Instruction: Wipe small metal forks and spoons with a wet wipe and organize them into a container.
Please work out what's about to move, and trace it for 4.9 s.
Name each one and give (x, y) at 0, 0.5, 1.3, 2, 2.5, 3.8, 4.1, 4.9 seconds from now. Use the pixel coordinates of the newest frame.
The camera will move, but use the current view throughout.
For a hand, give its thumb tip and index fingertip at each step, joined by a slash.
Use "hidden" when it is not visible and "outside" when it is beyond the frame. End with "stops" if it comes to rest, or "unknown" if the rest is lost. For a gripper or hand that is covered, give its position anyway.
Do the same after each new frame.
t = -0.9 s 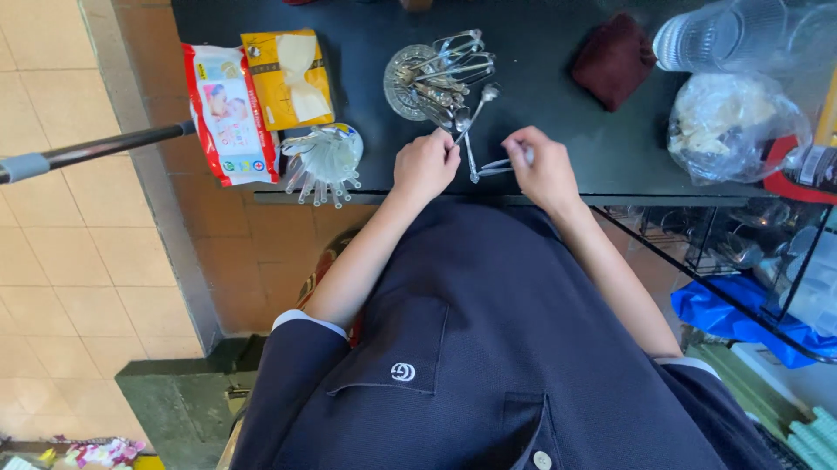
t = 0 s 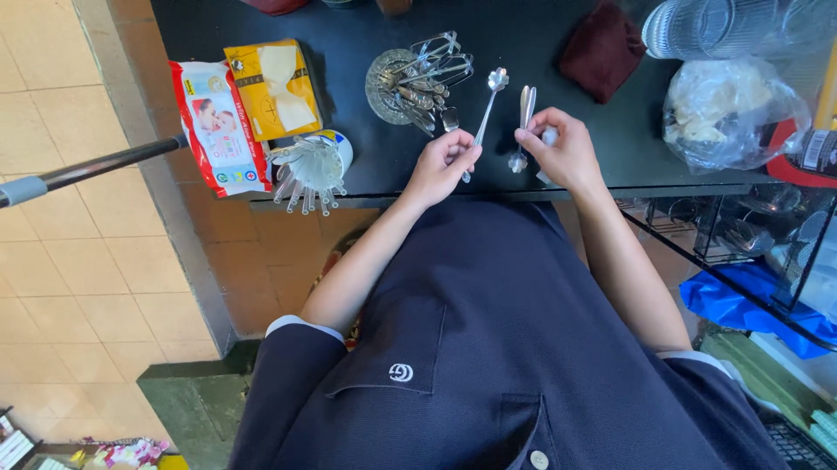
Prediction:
small metal spoon with flower-shaped bowl: (485, 120) (498, 116) (422, 152) (386, 75) (393, 77) hidden hidden hidden
small metal spoon with flower-shaped bowl: (524, 127) (527, 124) (423, 179) (389, 70) (396, 71) hidden hidden hidden
small metal utensil with ornate handle: (452, 127) (452, 127) (452, 127) (452, 127) (452, 127) (517, 117) (428, 106) hidden
crumpled white wet wipe: (549, 137) (552, 141) (482, 114) (407, 85) (411, 85) hidden (480, 120) (421, 157)
left hand: (478, 150)/(476, 152) (486, 157)/(484, 160) (414, 191)/(429, 196) (399, 213)/(401, 224) (404, 209)/(406, 217) (424, 174)/(421, 177) (425, 170)/(423, 171) (424, 151)/(414, 117)
right hand: (517, 134)/(529, 135) (525, 130)/(521, 129) (424, 188)/(406, 179) (374, 76)/(380, 65) (383, 75)/(393, 65) (524, 129)/(533, 124) (446, 112)/(450, 106) (387, 154)/(386, 131)

